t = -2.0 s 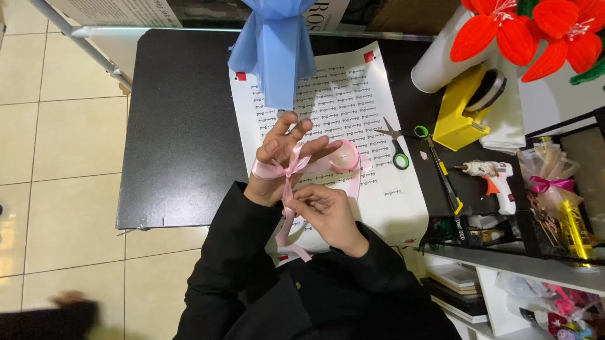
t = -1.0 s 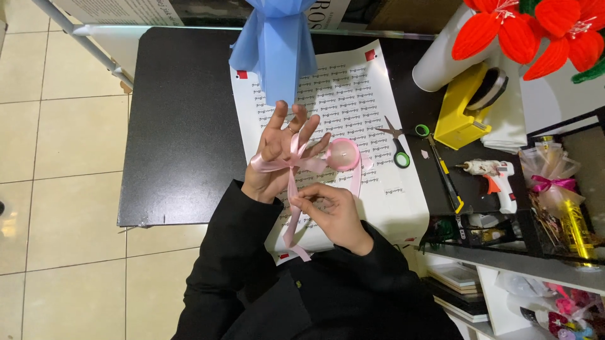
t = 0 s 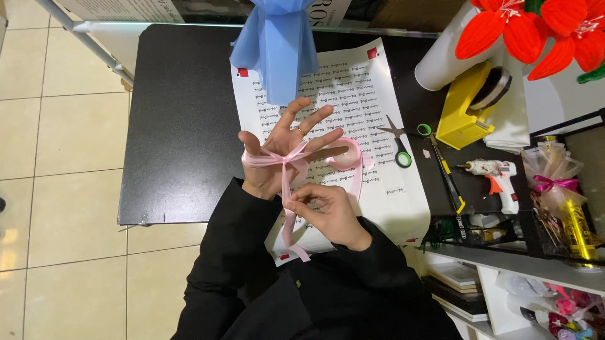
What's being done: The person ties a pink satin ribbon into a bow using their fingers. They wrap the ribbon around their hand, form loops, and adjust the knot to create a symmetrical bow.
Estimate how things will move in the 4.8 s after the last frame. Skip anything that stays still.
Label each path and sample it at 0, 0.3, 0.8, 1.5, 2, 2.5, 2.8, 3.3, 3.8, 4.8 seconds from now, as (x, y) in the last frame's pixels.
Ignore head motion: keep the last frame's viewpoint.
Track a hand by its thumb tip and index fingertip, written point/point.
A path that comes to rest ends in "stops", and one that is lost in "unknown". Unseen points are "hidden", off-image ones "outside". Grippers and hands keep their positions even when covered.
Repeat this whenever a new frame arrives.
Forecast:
pink satin ribbon bow: (285, 161) (287, 160) (282, 161) (292, 173) (288, 167) (297, 171) (292, 166) (281, 162) (277, 173) (290, 184)
left hand: (233, 139)/(307, 99) (233, 170)/(303, 96) (245, 173)/(297, 100) (279, 192)/(291, 112) (272, 210)/(299, 105) (263, 214)/(301, 99) (273, 180)/(301, 102) (241, 204)/(272, 84) (226, 220)/(276, 90) (234, 199)/(319, 124)
right hand: (288, 206)/(287, 202) (285, 203)/(287, 200) (306, 191)/(298, 188) (299, 182)/(298, 182) (322, 180)/(323, 171) (307, 167)/(303, 164) (311, 167)/(311, 160) (309, 184)/(304, 179) (284, 212)/(286, 201) (303, 179)/(301, 180)

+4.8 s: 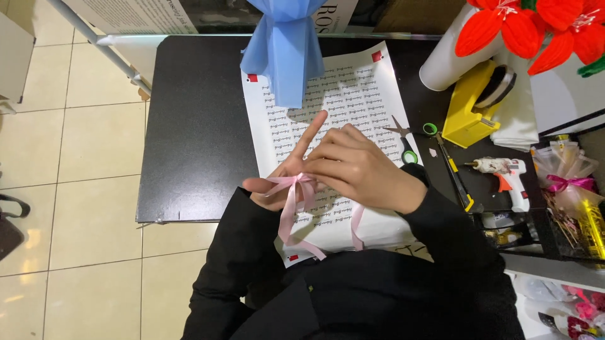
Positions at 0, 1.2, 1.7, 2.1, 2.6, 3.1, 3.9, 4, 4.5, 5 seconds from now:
pink satin ribbon bow: (297, 178) (314, 186) (314, 194) (313, 188) (315, 191) (316, 198) (315, 197) (314, 196) (318, 195) (317, 202)
left hand: (244, 193)/(324, 123) (267, 193)/(345, 138) (264, 197)/(352, 148) (274, 186)/(359, 141) (277, 205)/(351, 140) (280, 236)/(346, 141) (281, 236)/(346, 140) (282, 238)/(344, 139) (293, 245)/(339, 139) (295, 237)/(347, 148)
right hand: (308, 172)/(306, 174) (315, 177)/(321, 179) (318, 189)/(321, 191) (314, 183)/(317, 183) (318, 184)/(320, 186) (324, 194)/(325, 195) (318, 193)/(321, 192) (319, 185)/(321, 191) (324, 193)/(323, 190) (324, 193)/(327, 196)

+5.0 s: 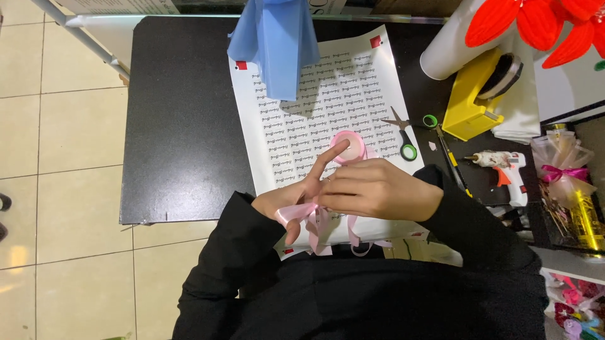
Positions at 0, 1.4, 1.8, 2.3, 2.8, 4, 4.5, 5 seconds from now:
pink satin ribbon bow: (315, 206) (310, 202) (311, 201) (311, 213) (310, 205) (309, 205) (306, 201) (310, 193)
left hand: (291, 243)/(345, 145) (269, 227)/(343, 143) (271, 240)/(340, 142) (276, 233)/(348, 159) (278, 235)/(343, 167) (250, 221)/(342, 155) (253, 218)/(336, 145) (253, 219)/(334, 138)
right hand: (323, 198)/(325, 200) (321, 191)/(324, 197) (318, 193)/(321, 193) (321, 204)/(318, 207) (309, 201)/(318, 200) (319, 205)/(317, 205) (313, 190)/(311, 195) (326, 180)/(327, 186)

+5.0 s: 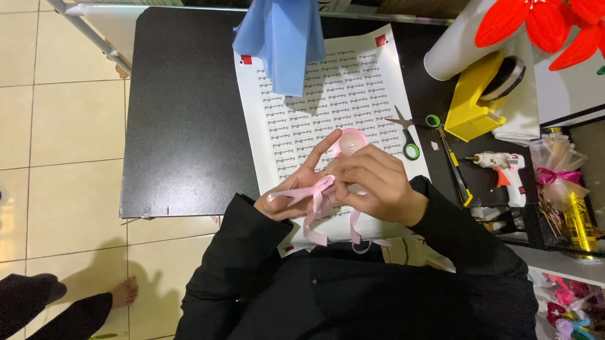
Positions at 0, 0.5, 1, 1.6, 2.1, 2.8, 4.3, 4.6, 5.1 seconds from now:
pink satin ribbon bow: (318, 189) (318, 183) (302, 158) (279, 166) (285, 164) (283, 164) (278, 166) (277, 165) (278, 194)
left hand: (260, 214)/(342, 134) (262, 212)/(336, 122) (261, 214)/(295, 98) (259, 201)/(258, 84) (254, 204)/(276, 104) (239, 196)/(261, 93) (235, 204)/(265, 81) (244, 214)/(245, 70) (233, 233)/(306, 117)
right hand: (334, 175)/(334, 182) (327, 181)/(330, 184) (303, 188)/(310, 174) (276, 229)/(271, 209) (294, 190)/(294, 179) (289, 207)/(287, 207) (278, 213)/(290, 202) (275, 217)/(284, 208) (320, 167)/(309, 175)

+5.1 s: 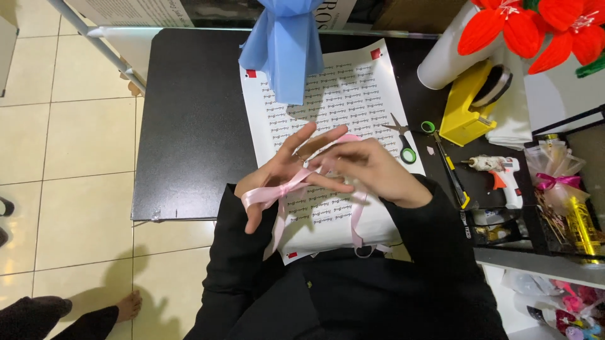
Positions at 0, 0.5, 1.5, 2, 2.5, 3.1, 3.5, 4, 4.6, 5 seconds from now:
pink satin ribbon bow: (282, 190) (288, 186) (277, 160) (272, 156) (278, 154) (285, 164) (281, 175) (279, 165) (286, 165) (285, 172)
left hand: (240, 226)/(307, 119) (257, 210)/(335, 147) (249, 210)/(282, 97) (236, 191)/(281, 93) (280, 175)/(295, 89) (262, 193)/(304, 101) (242, 190)/(297, 105) (240, 179)/(288, 108) (247, 186)/(294, 114) (245, 201)/(301, 128)
right hand: (321, 165)/(311, 174) (318, 175)/(307, 174) (326, 192)/(321, 181) (306, 201)/(300, 195) (282, 184)/(280, 167) (256, 198)/(269, 189) (254, 218)/(265, 205) (283, 185)/(283, 189) (296, 175)/(289, 172) (297, 173)/(281, 187)

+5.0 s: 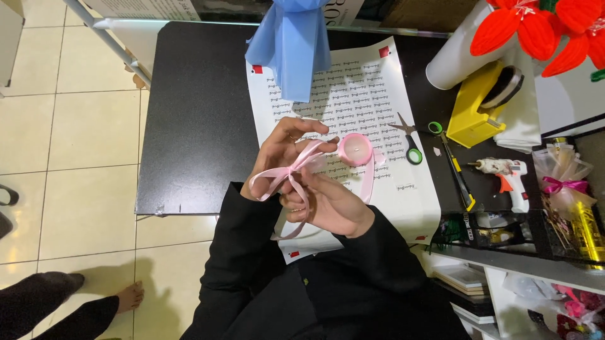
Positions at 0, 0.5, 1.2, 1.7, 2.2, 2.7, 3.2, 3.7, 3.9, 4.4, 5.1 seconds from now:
pink satin ribbon bow: (288, 171) (297, 171) (291, 174) (289, 177) (281, 158) (292, 161) (286, 163) (288, 161) (287, 157) (288, 150) (287, 148)
left hand: (248, 199)/(306, 126) (253, 202)/(311, 130) (251, 197)/(301, 105) (243, 179)/(286, 97) (232, 154)/(286, 91) (246, 166)/(301, 97) (238, 152)/(286, 97) (246, 133)/(293, 106) (252, 129)/(295, 106) (260, 107)/(301, 106) (249, 108)/(312, 105)
right hand: (301, 172)/(284, 186) (296, 196)/(301, 187) (286, 197)/(325, 194) (283, 200)/(322, 197) (290, 216)/(295, 191) (308, 170)/(303, 167) (298, 188)/(297, 189) (314, 173)/(314, 169) (320, 161)/(320, 155) (323, 164)/(321, 166) (312, 175)/(314, 172)

